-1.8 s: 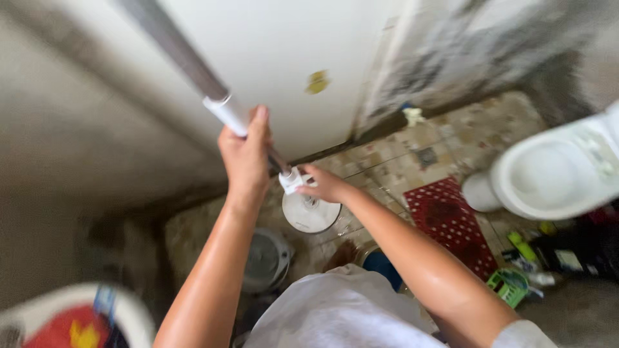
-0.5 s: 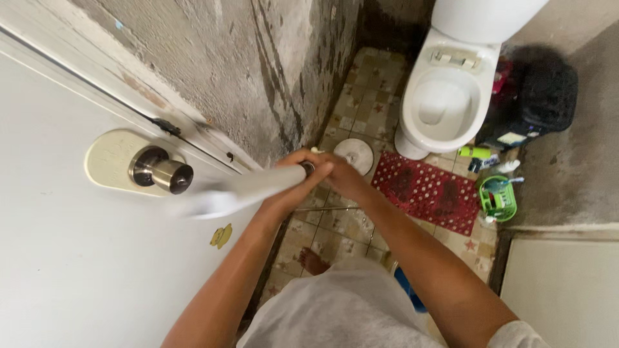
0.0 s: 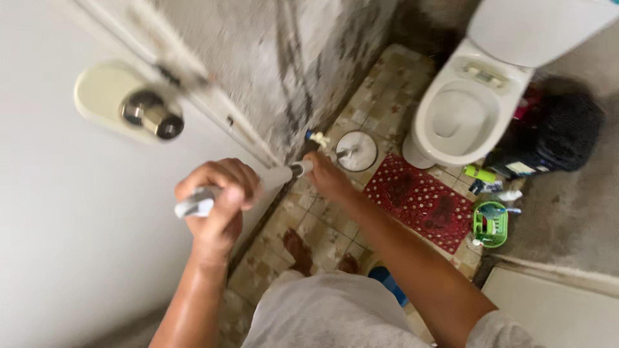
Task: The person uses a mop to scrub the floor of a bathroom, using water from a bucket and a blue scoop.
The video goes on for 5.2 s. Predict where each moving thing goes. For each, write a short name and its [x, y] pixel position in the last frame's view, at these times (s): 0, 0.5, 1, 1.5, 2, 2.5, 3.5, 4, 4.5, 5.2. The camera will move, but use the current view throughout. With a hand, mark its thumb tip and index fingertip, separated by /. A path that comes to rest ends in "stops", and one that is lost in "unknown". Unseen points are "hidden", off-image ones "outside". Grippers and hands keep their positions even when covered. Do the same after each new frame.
spin mop with round white head: [290, 171] [300, 195] [330, 175] [361, 136] [360, 120] [373, 110] [405, 90] [407, 94] [411, 102] [382, 124]
left hand: [241, 185]/[235, 196] [246, 241]/[243, 255] [315, 212]/[313, 224] [369, 162]/[360, 175] [358, 129]/[358, 147] [380, 120]/[378, 136] [422, 102]/[412, 113] [420, 103]/[417, 111] [417, 113]/[412, 123] [385, 132]/[379, 139]
right hand: [304, 174]/[306, 163] [318, 178]/[311, 178] [339, 174]/[332, 154] [360, 151]/[357, 131] [352, 137]/[352, 123] [368, 128]/[366, 116] [400, 110]/[396, 95] [393, 110]/[395, 99] [401, 116]/[401, 102] [375, 144]/[375, 129]

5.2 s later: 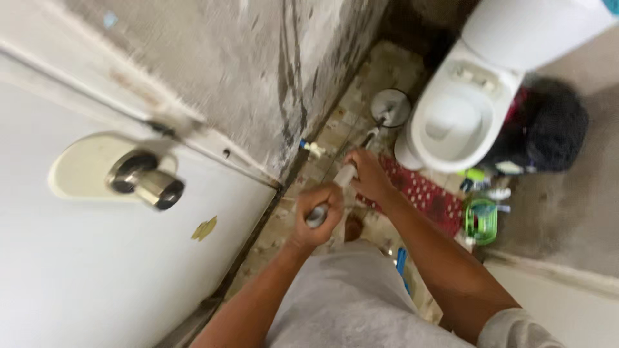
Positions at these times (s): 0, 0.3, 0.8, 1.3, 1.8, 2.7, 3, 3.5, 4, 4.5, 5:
spin mop with round white head: [348, 171] [327, 211] [290, 251] [323, 251] [363, 293] outside outside outside outside outside outside
left hand: [339, 205]/[331, 212] [316, 271]/[304, 273] [264, 328]/[251, 333] [311, 336]/[309, 340] outside outside outside outside outside outside outside
right hand: [348, 179]/[348, 164] [318, 209]/[329, 194] [296, 242]/[300, 229] [334, 248]/[324, 227] [360, 262]/[355, 255] outside outside outside outside outside outside

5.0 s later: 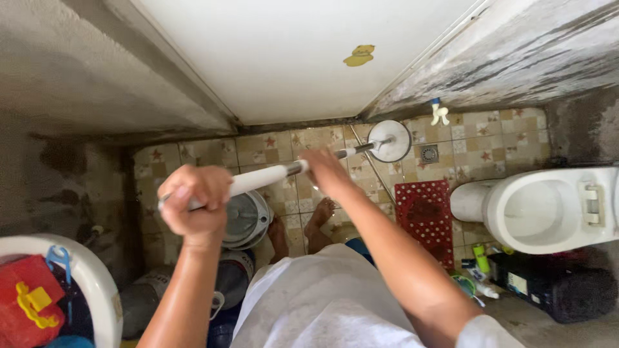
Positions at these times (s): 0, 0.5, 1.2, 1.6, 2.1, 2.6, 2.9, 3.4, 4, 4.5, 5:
spin mop with round white head: [294, 167] [350, 179] [356, 170] [352, 167] [374, 177] [373, 171] [406, 176] [453, 118] [508, 110] [512, 121] [544, 128]
left hand: [186, 191]/[201, 201] [303, 203]/[309, 209] [302, 176]/[305, 190] [293, 173]/[296, 189] [335, 207]/[325, 210] [338, 188]/[323, 199] [383, 195]/[366, 202] [459, 70]/[429, 94] [529, 68]/[501, 93] [508, 111]/[502, 118] [550, 130]/[542, 129]
right hand: [308, 170]/[305, 170] [357, 183]/[359, 164] [356, 178]/[361, 163] [345, 176]/[350, 166] [361, 187]/[371, 173] [357, 183]/[367, 169] [393, 185]/[400, 170] [412, 138]/[426, 126] [460, 133]/[477, 122] [466, 141]/[483, 125] [491, 140]/[515, 128]

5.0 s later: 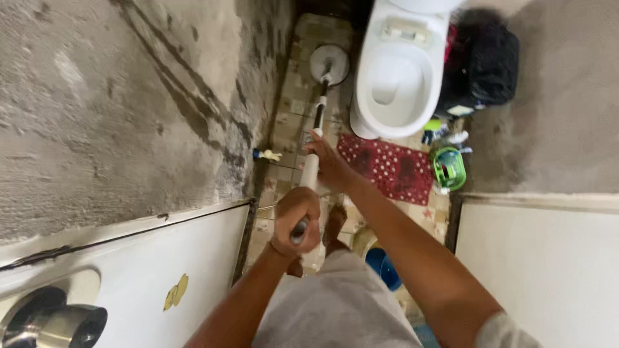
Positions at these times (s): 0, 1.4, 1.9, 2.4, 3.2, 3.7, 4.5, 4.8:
spin mop with round white head: [313, 157] [318, 113] [324, 131] [307, 136] [330, 144] [297, 160] [262, 232] [265, 213]
left hand: [315, 216]/[311, 219] [309, 150]/[319, 157] [312, 164]/[318, 185] [281, 182]/[292, 198] [313, 191]/[328, 194] [247, 218]/[279, 208] [269, 293]/[258, 307] [274, 288]/[259, 278]
right hand: [307, 169]/[304, 148] [303, 128]/[299, 114] [301, 155]/[301, 136] [296, 155]/[294, 137] [324, 161]/[319, 142] [296, 163]/[293, 146] [275, 221]/[265, 211] [278, 205]/[271, 197]

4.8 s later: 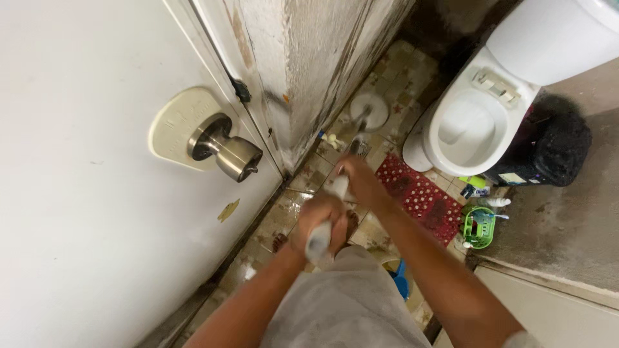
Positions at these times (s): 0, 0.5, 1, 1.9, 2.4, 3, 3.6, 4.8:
spin mop with round white head: [341, 182] [380, 167] [423, 123] [431, 115] [412, 120] [403, 143] [339, 198] [340, 217]
left hand: [347, 242]/[335, 229] [397, 200]/[388, 208] [445, 148]/[440, 154] [443, 149]/[446, 146] [430, 131]/[425, 139] [417, 162]/[409, 167] [342, 221]/[330, 227] [340, 265]/[332, 269]
right hand: [338, 183]/[338, 173] [364, 168]/[368, 159] [401, 136]/[405, 124] [417, 120]/[414, 114] [395, 128]/[399, 118] [386, 145]/[388, 140] [338, 197]/[336, 184] [339, 219]/[337, 202]

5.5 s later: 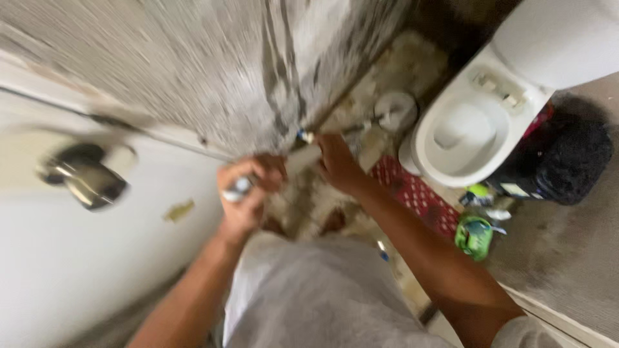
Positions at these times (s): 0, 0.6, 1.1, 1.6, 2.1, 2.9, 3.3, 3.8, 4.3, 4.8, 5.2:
spin mop with round white head: [309, 154] [351, 147] [364, 155] [370, 142] [374, 126] [357, 119] [333, 128] [322, 142] [365, 116] [401, 118] [400, 122]
left hand: [272, 181]/[267, 186] [339, 171]/[333, 183] [366, 186]/[362, 195] [374, 175]/[370, 173] [366, 156]/[364, 150] [344, 162]/[328, 167] [319, 188]/[308, 189] [298, 196]/[289, 195] [346, 134]/[342, 139] [377, 129]/[367, 136] [379, 154]/[365, 158]
right hand: [317, 155]/[315, 140] [343, 154]/[347, 139] [362, 151]/[359, 143] [371, 144]/[365, 130] [366, 170]/[361, 128] [313, 158]/[321, 150] [308, 165]/[313, 161] [289, 173]/[287, 163] [332, 140]/[338, 107] [351, 146]/[349, 119] [355, 159]/[350, 149]

